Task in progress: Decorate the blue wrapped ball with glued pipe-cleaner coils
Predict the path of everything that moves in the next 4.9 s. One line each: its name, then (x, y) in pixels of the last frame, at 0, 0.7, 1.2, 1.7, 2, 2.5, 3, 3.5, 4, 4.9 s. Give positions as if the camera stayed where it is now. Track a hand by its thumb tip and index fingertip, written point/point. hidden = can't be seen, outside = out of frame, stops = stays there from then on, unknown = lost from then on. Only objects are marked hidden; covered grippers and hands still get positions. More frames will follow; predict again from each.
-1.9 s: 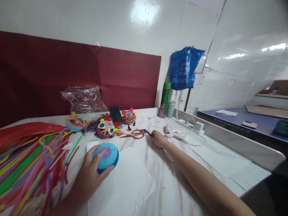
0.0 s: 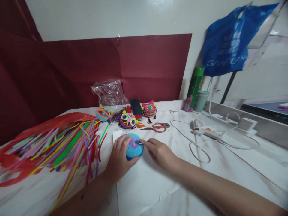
blue wrapped ball: (134, 147) (133, 146) (131, 145) (131, 147) (130, 149) (132, 150) (131, 151) (131, 150) (131, 148) (123, 144)
dark blue tweezers: (145, 145) (157, 133) (173, 131) (176, 136) stops
left hand: (136, 154)/(132, 138) (134, 153)/(130, 138) (134, 153)/(132, 139) (124, 143)/(122, 138) (129, 152)/(124, 140) (130, 155)/(126, 140) (133, 162)/(125, 138) (134, 165)/(127, 140) (134, 161)/(124, 137) (120, 144)/(118, 133)
right hand: (151, 149)/(139, 140) (158, 137)/(151, 129) (174, 133)/(171, 128) (135, 159)/(133, 135) (135, 159)/(133, 136) (135, 162)/(132, 136) (135, 167)/(134, 138) (135, 163)/(134, 142) (135, 161)/(135, 137) (139, 154)/(135, 136)

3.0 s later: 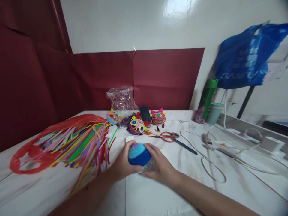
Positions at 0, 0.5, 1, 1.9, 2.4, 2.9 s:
blue wrapped ball: (140, 157) (140, 155) (141, 154) (133, 149) (125, 135) (120, 125)
left hand: (142, 168)/(136, 143) (144, 171)/(138, 145) (144, 167)/(135, 142) (131, 148)/(128, 137) unknown
right hand: (144, 173)/(144, 144) (145, 169)/(146, 147) (144, 167)/(146, 143) (149, 161)/(146, 142) (147, 171)/(140, 164) (147, 170)/(141, 165)

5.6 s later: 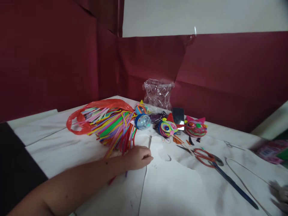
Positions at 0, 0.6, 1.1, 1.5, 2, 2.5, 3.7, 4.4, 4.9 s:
left hand: (151, 158)/(148, 162) (151, 160)/(148, 163) (123, 125)/(123, 129) (98, 138)/(105, 135) (99, 135)/(99, 137) (98, 137)/(100, 138) (104, 132)/(101, 135) unknown

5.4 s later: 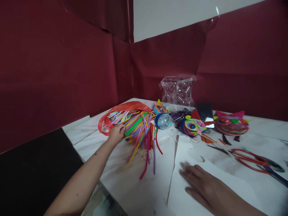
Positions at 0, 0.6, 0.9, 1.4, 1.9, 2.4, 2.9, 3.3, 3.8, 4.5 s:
bright pink pipe cleaner: hidden hidden hidden hidden (130, 126) (153, 130) (167, 135) (171, 137) (171, 137) (166, 145)
left hand: (125, 129)/(127, 129) (124, 130)/(125, 132) (124, 131)/(125, 134) (125, 132)/(128, 132) (126, 127)/(124, 130) (149, 143)/(146, 147) (192, 155)/(187, 161) (196, 160)/(191, 165) (196, 158)/(191, 158) (194, 157)/(191, 160)
right hand: (187, 188)/(179, 174) (188, 187)/(179, 172) (187, 187)/(179, 172) (187, 187)/(179, 172) (188, 185)/(180, 171) (188, 186)/(188, 175) (190, 172)/(188, 170) (195, 163)/(191, 162) (195, 159)/(193, 158) (203, 155)/(199, 155)

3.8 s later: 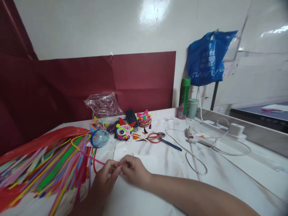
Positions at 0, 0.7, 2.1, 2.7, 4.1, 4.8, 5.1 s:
bright pink pipe cleaner: (96, 160) (91, 174) (93, 176) (92, 175) (93, 176) (90, 174) (88, 176)
left hand: (119, 167)/(119, 168) (119, 167)/(119, 171) (117, 167)/(118, 170) (117, 168)/(118, 173) (117, 174)/(119, 178) stops
right hand: (120, 168)/(119, 168) (120, 162)/(121, 163) (118, 165)/(121, 165) (119, 168)/(120, 168) (124, 171)/(123, 176) (120, 165)/(121, 167) (118, 168)/(120, 169)

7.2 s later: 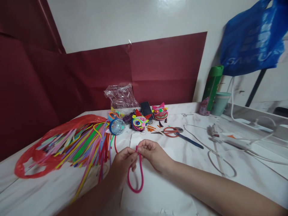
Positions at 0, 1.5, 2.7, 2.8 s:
bright pink pipe cleaner: (136, 191) (137, 152) (142, 143) (141, 140)
left hand: (137, 154)/(135, 160) (140, 159)/(131, 142) (133, 152)/(133, 158) (130, 149)/(130, 155)
right hand: (136, 148)/(139, 150) (150, 128)/(150, 131) (152, 125)/(153, 129) (153, 125)/(154, 129)

